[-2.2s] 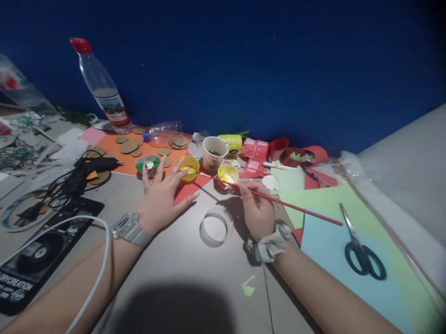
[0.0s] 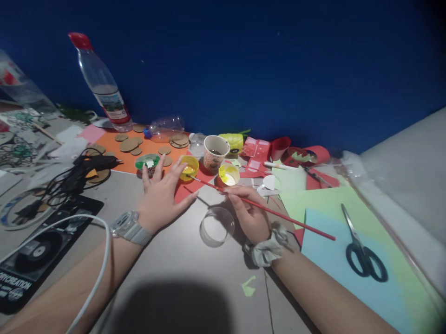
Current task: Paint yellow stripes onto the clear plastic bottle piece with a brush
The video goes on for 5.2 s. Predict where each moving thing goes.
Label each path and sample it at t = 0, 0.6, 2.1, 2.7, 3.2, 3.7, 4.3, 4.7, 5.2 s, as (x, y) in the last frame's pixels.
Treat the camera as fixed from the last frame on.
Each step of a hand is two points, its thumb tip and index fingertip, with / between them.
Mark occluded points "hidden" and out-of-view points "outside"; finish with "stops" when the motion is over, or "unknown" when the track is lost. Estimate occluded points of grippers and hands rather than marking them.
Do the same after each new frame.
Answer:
long red paintbrush: (260, 206) (262, 205) (254, 202) (261, 199) (257, 201) (263, 199) (274, 194) stops
left hand: (196, 192)/(187, 163) (196, 192)/(185, 161) (196, 192)/(182, 158) (196, 193)/(182, 159) (196, 194)/(184, 160) (196, 193)/(185, 160) (180, 149)/(183, 140) (182, 166)/(184, 162) (189, 157)/(188, 163)
right hand: (231, 195)/(226, 192) (232, 193)/(228, 191) (228, 192)/(225, 189) (233, 190)/(230, 188) (232, 189)/(228, 187) (239, 187)/(235, 187) (252, 182)/(246, 183) (249, 184)/(245, 185) (253, 180)/(247, 184)

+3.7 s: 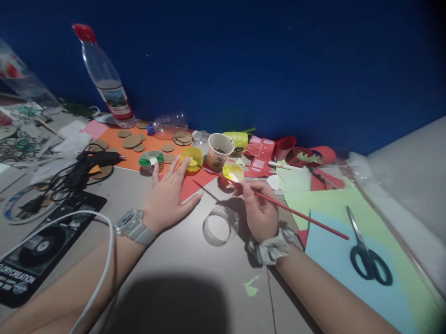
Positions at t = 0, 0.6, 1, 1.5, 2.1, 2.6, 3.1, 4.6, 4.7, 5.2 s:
long red paintbrush: (270, 199) (281, 195) (278, 196) (281, 195) (283, 194) (282, 193) (281, 192) (271, 202) stops
left hand: (200, 192)/(190, 158) (186, 147)/(188, 137) (187, 164)/(189, 160) (194, 155)/(193, 161) (197, 155)/(200, 156) (203, 153)/(205, 147) (205, 154)/(205, 152) (199, 202)/(192, 158) (199, 204)/(191, 158) (201, 206)/(191, 160)
right hand: (245, 187)/(241, 186) (259, 182)/(252, 183) (255, 183)/(251, 184) (260, 180)/(253, 184) (260, 181)/(254, 185) (261, 180)/(254, 185) (262, 179)/(254, 184) (239, 193)/(235, 189) stops

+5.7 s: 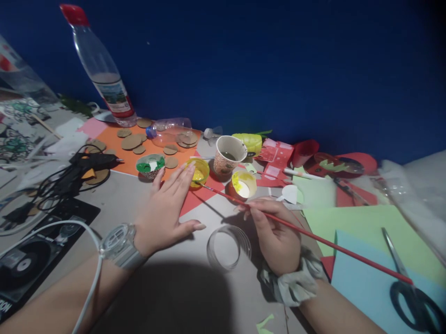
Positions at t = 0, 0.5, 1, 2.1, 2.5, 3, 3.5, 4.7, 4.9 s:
long red paintbrush: (300, 230) (300, 223) (304, 221) (307, 220) (313, 224) (315, 227) (318, 228) (318, 226) (319, 222)
left hand: (208, 227)/(197, 168) (209, 224)/(198, 167) (208, 220)/(199, 171) (201, 210)/(192, 177) (204, 211)/(195, 172) (203, 205)/(196, 168) unknown
right hand: (254, 208)/(250, 206) (258, 204)/(255, 202) (263, 200)/(260, 201) (266, 200)/(262, 202) (270, 203)/(266, 206) (270, 206)/(266, 212) (269, 207)/(265, 213) (277, 203)/(271, 209) (278, 201)/(271, 205)

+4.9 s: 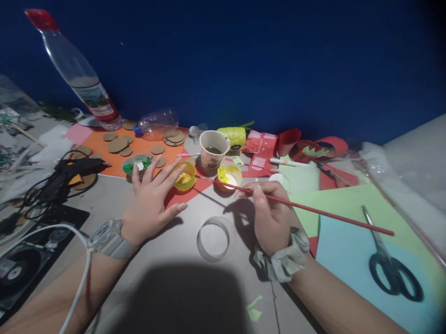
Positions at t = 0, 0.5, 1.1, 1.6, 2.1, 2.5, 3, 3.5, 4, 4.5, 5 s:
long red paintbrush: (291, 204) (288, 205) (286, 206) (288, 201) (291, 194) (287, 193) (285, 194) (286, 201) (280, 199) (279, 196) (280, 194)
left hand: (190, 202)/(186, 166) (189, 201)/(185, 165) (188, 199)/(184, 165) (175, 182)/(181, 160) (182, 154)/(184, 141) (185, 151)/(186, 136) (188, 150)/(186, 132) (194, 148)/(192, 133) (195, 150)/(195, 138) stops
right hand: (255, 188)/(250, 193) (254, 189)/(250, 195) (251, 192)/(248, 200) (266, 185)/(259, 192) (270, 180)/(263, 188) (268, 179)/(262, 188) (266, 180)/(261, 187) (258, 186)/(248, 193) (251, 184)/(243, 191) (254, 182)/(245, 188) (255, 182)/(245, 188)

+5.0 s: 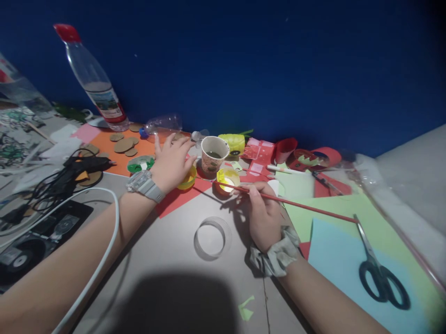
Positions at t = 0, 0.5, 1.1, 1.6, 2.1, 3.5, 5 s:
long red paintbrush: (273, 198) (270, 201) (274, 199) (273, 198) (272, 196) (271, 215) (273, 215)
left hand: (195, 154)/(196, 144) (195, 154)/(197, 145) (196, 155)/(198, 146) (200, 159)/(203, 151) (200, 161)/(195, 146) (204, 169)/(199, 147) (203, 168)/(199, 149)
right hand: (251, 186)/(242, 191) (247, 187)/(239, 193) (251, 185)/(243, 191) (251, 185)/(243, 191) (250, 186)/(242, 192) (236, 195)/(235, 203) (241, 190)/(239, 199)

